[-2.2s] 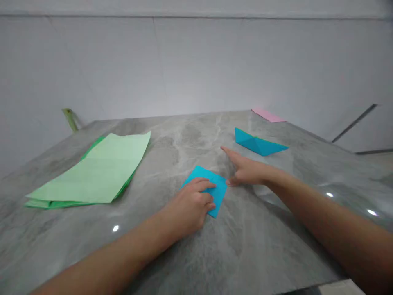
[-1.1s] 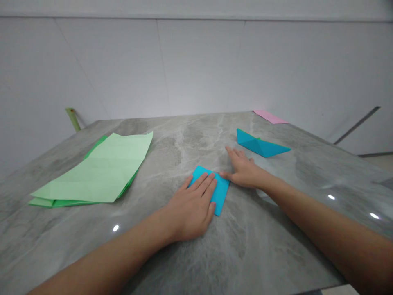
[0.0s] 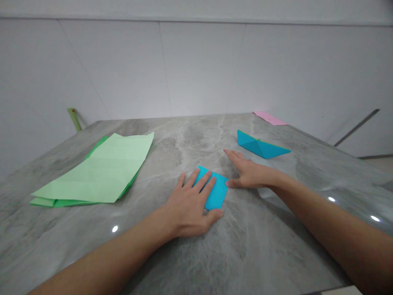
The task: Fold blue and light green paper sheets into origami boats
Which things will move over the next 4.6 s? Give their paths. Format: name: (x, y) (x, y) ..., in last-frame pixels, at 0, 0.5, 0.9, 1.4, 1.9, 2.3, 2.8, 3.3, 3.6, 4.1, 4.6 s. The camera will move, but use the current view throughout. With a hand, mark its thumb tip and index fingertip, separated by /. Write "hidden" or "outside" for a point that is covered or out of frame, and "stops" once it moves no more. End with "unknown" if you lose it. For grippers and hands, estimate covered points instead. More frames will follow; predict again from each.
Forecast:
blue origami paper, partly folded: (211, 187) (210, 186) (208, 180) (205, 173) (209, 178) (207, 178) (204, 171) (207, 185) (214, 184) (213, 183) (208, 177)
left hand: (223, 213)/(218, 179) (224, 212)/(215, 177) (203, 196)/(208, 175) (195, 167)/(193, 178) (199, 169)/(202, 176) (195, 162)/(183, 151) (191, 163)/(183, 151) (200, 173)/(197, 172) (198, 178)/(196, 178) (194, 178)/(196, 178) (199, 183)/(195, 168)
right hand: (227, 186)/(226, 151) (218, 179)/(224, 149) (215, 169)/(219, 164) (215, 164)/(213, 162) (210, 172)/(207, 173) (216, 170)/(211, 173) (215, 161)/(218, 169) (212, 172)/(213, 168) (213, 170)/(214, 170) (212, 175)/(213, 179) (217, 177)/(199, 171)

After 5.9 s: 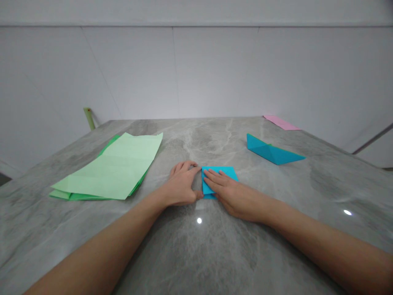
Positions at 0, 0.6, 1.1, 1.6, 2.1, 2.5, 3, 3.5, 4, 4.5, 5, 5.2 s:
blue origami paper, partly folded: (219, 180) (216, 175) (217, 178) (231, 211) (232, 200) stops
left hand: (201, 195)/(202, 169) (204, 179)/(202, 171) (220, 202)/(213, 205) (210, 184)/(212, 185) (211, 189)/(202, 196) (213, 196)/(212, 189) (217, 209)/(216, 186) (214, 190)/(218, 180) (222, 208)/(219, 177) (216, 200)/(218, 174) (220, 209)/(212, 172) (219, 210)/(215, 177)
right hand: (218, 195)/(200, 179) (221, 189)/(205, 181) (230, 166)/(230, 165) (217, 191)/(213, 194) (223, 180)/(223, 173) (221, 178)/(226, 183) (220, 179)/(221, 181) (218, 178)/(219, 180) (217, 178)/(218, 180) stops

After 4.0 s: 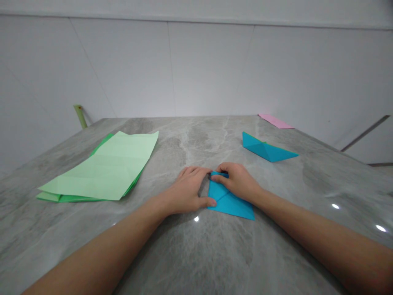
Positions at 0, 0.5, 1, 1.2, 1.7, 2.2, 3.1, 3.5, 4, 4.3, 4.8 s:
blue origami paper, partly folded: (229, 197) (229, 197) (229, 197) (228, 197) (227, 196) (225, 191) (217, 181) (219, 183) (219, 185) (219, 185) (215, 189)
left hand: (218, 206)/(215, 175) (212, 198)/(214, 172) (216, 207)/(208, 170) (216, 208)/(211, 175) (212, 210)/(207, 172) (209, 192)/(207, 181) (210, 170)/(213, 163) (211, 172)/(212, 162) (209, 169)/(214, 172) (206, 166)/(197, 184) (209, 175)/(199, 189)
right hand: (213, 177)/(214, 178) (212, 176)/(214, 179) (211, 177)/(213, 176) (210, 176)/(212, 177) (210, 175)/(213, 174) (217, 167)/(220, 170) (224, 158)/(229, 165) (225, 156)/(229, 164) (227, 156)/(230, 165) (225, 156)/(228, 162) (212, 180)/(214, 178)

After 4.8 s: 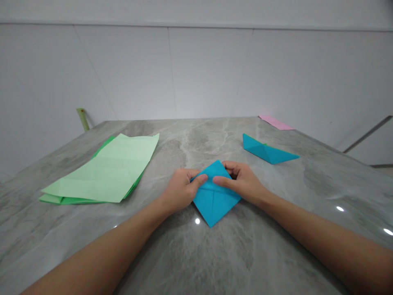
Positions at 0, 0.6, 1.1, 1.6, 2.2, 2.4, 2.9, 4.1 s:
blue origami paper, partly folded: (215, 192) (217, 198) (217, 204) (208, 199) (215, 221) (217, 225) (214, 228) (213, 186)
left hand: (209, 178)/(199, 192) (209, 179)/(195, 194) (214, 199)/(206, 204) (205, 194)/(200, 198) (212, 214)/(199, 216) (215, 215)/(200, 216) (215, 214)/(202, 218) (217, 186)/(215, 177)
right hand: (212, 183)/(214, 180) (212, 196)/(209, 193) (216, 203)/(214, 201) (233, 206)/(237, 208) (222, 212)/(241, 211) (216, 205)/(225, 211) (210, 187)/(232, 196) (217, 174)/(215, 174)

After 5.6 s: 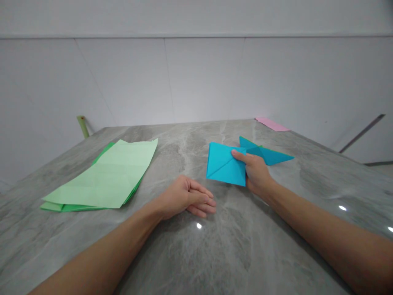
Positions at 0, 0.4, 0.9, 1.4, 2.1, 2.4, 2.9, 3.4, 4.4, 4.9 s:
blue origami paper, partly folded: (227, 164) (206, 178) (203, 171) (209, 175) (211, 185) (209, 182) (208, 175) (202, 176) (218, 169) (208, 181)
left hand: (216, 199)/(213, 199) (194, 166)/(202, 171) (190, 167)/(198, 169) (199, 169)/(206, 173) (205, 175)/(208, 180) (203, 172)/(206, 176) (201, 169)/(205, 171) (198, 167)/(202, 171) (205, 199)/(217, 175) (205, 192)/(208, 193)
right hand: (230, 152)/(234, 158) (214, 187)/(203, 187) (219, 184)/(220, 197) (218, 165)/(223, 177) (214, 174)/(218, 180) (212, 176)/(219, 183) (212, 173)/(215, 180) (209, 188)/(202, 184) (216, 172)/(208, 168) (218, 193)/(199, 185)

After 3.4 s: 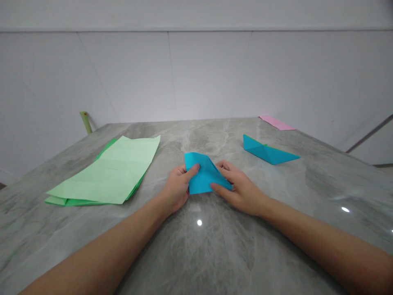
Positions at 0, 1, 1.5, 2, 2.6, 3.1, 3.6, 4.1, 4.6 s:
blue origami paper, partly folded: (205, 174) (221, 167) (212, 179) (213, 180) (211, 189) (215, 177) (213, 181) (214, 184) (215, 190)
left hand: (201, 165)/(205, 169) (208, 197)/(221, 173) (208, 190)/(211, 191) (206, 181)/(207, 176) (209, 189)/(212, 183) (207, 175)/(201, 163) (217, 184)/(219, 187) (220, 192)/(220, 193) (223, 194)/(221, 201)
right hand: (212, 186)/(206, 182) (220, 170)/(211, 166) (221, 191)/(202, 182) (216, 179)/(228, 186) (212, 183)/(213, 187) (214, 174)/(221, 182) (213, 177)/(213, 180) (213, 177)/(219, 187) (211, 185)/(220, 191)

